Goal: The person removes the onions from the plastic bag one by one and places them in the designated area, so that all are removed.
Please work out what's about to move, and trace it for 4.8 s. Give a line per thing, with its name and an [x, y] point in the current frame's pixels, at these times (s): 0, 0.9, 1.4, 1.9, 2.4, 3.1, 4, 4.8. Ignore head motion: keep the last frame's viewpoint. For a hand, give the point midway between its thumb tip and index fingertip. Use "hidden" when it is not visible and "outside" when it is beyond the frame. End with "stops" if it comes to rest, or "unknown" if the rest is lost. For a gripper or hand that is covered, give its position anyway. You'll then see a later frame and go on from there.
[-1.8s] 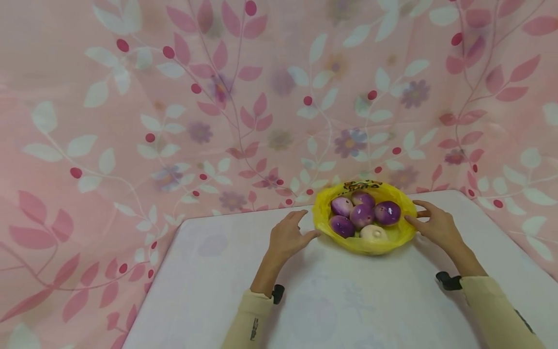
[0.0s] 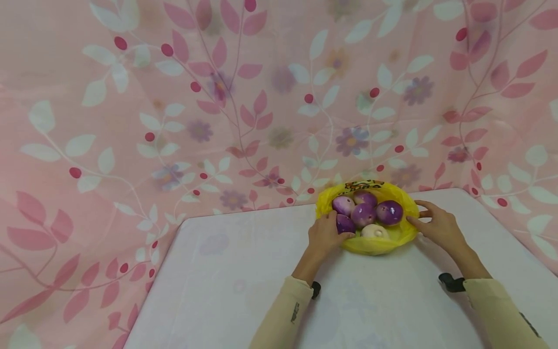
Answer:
dark purple onion: [344, 225] [339, 223] [324, 219] [298, 217] [282, 222] [274, 225] stops
left hand: [344, 225] [339, 223] [324, 219] [298, 217] [280, 221] [272, 225] [283, 215] [331, 218]

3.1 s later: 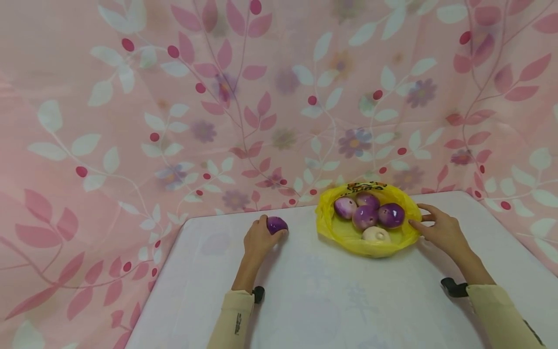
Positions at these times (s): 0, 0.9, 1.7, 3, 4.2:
left hand: [274, 226] [285, 216] [333, 219] [364, 235] [379, 243]

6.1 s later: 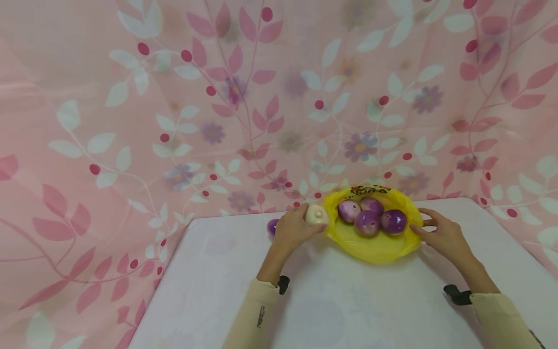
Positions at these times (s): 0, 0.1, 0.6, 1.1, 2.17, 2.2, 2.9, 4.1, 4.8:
white and purple onion: [316, 216] [311, 215] [291, 212] [270, 210] [245, 226] [245, 225] [248, 230] [240, 234] [240, 234]
left hand: [317, 218] [311, 217] [290, 212] [269, 208] [243, 225] [243, 226] [243, 230] [275, 210] [310, 214]

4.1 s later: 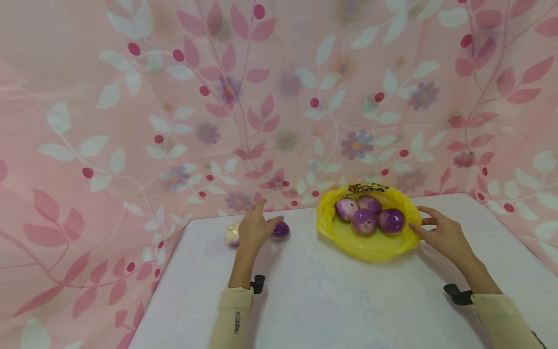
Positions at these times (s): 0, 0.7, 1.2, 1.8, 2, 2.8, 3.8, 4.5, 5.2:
light purple onion: [364, 222] [364, 222] [364, 222] [364, 222] [364, 222] [366, 223] [367, 226] [364, 224] [350, 215]
left hand: [272, 210] [307, 213] [328, 216] [345, 217] [351, 219] [365, 226] [369, 228] [367, 224] [353, 216]

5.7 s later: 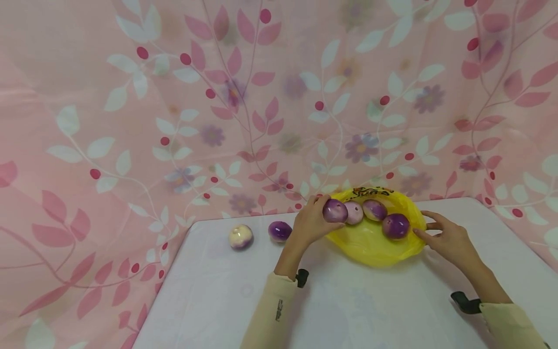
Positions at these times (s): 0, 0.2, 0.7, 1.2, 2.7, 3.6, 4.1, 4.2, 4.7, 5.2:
light purple onion: [335, 211] [326, 210] [301, 209] [277, 209] [217, 227] [219, 237] stops
left hand: [336, 211] [327, 209] [303, 208] [277, 209] [214, 225] [214, 234] [220, 220] [223, 216] [252, 202] [286, 203]

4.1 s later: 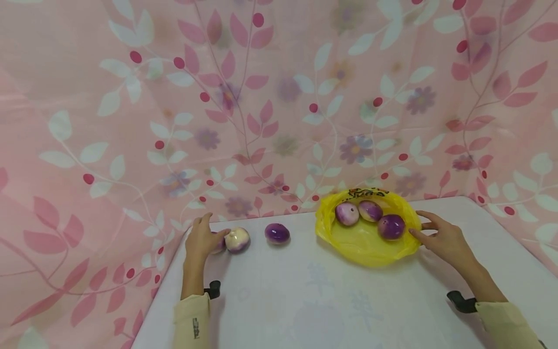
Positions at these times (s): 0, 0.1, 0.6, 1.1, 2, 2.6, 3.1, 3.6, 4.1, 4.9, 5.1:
left hand: [216, 223] [219, 219] [248, 204] [282, 205] [333, 209] [362, 215] [374, 221] [377, 220] [389, 228] [393, 230] [393, 230]

